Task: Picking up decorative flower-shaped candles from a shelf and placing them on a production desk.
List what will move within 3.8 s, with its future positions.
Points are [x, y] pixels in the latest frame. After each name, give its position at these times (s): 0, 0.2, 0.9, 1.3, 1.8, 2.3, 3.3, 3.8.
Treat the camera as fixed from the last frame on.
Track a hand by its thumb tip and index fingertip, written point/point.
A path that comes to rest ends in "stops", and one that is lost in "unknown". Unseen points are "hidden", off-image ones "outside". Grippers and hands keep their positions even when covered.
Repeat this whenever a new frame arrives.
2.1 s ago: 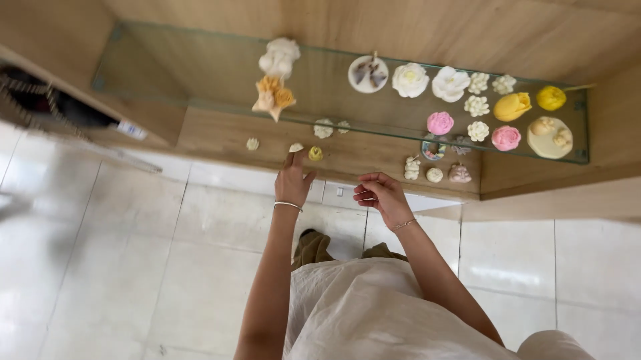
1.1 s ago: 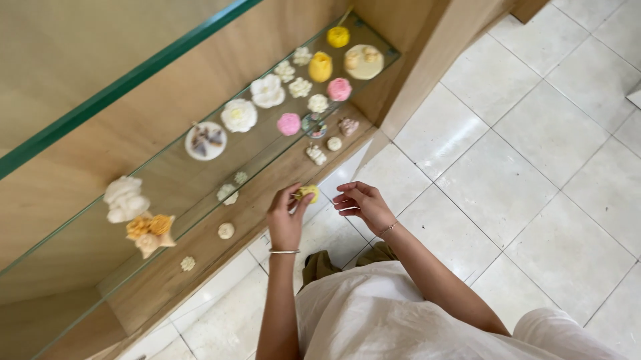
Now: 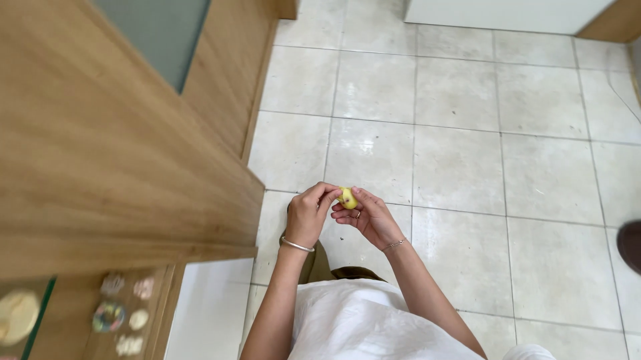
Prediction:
small yellow candle: [347, 198] [357, 145] outside outside outside outside outside outside
left hand: [337, 191]/[334, 191] [349, 133]/[345, 135] outside outside outside outside outside outside
right hand: [357, 187]/[340, 195] [368, 136]/[351, 146] outside/[345, 10] outside outside outside outside outside

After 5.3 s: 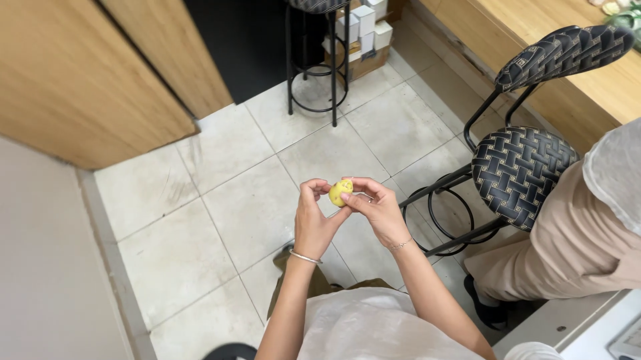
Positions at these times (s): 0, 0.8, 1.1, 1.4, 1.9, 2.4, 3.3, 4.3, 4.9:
small yellow candle: [340, 192] [352, 36] [393, 11] outside outside outside outside stops
left hand: [352, 205]/[322, 183] [351, 43]/[354, 36] [391, 15]/[394, 7] outside outside outside outside outside outside
right hand: [345, 197]/[345, 181] [359, 40]/[360, 39] [401, 17]/[400, 22] outside outside outside outside outside outside

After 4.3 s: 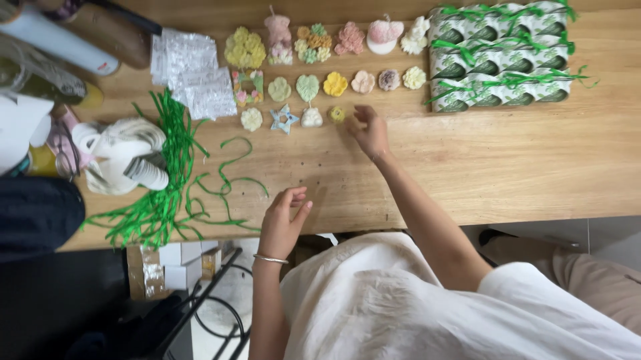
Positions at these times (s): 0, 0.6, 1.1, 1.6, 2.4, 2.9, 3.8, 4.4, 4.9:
left hand: [310, 204]/[303, 191] [325, 202]/[329, 188] [377, 322]/[392, 312] outside outside outside outside outside outside
right hand: [347, 122]/[357, 105] [381, 202]/[385, 192] [407, 320]/[410, 311] outside outside outside outside outside outside

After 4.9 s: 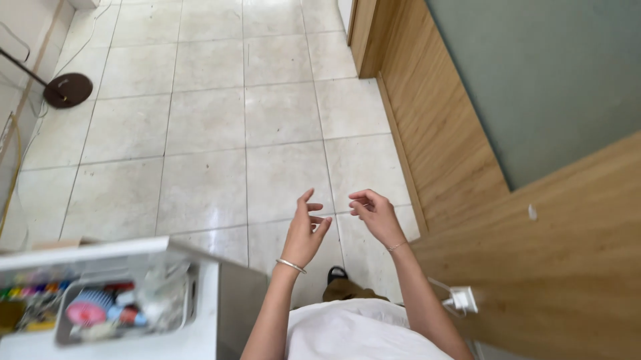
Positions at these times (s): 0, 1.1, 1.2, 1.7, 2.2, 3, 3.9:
left hand: [331, 220]/[314, 192] outside outside outside outside outside outside
right hand: [354, 203]/[352, 199] [327, 2]/[325, 3] outside outside outside outside outside

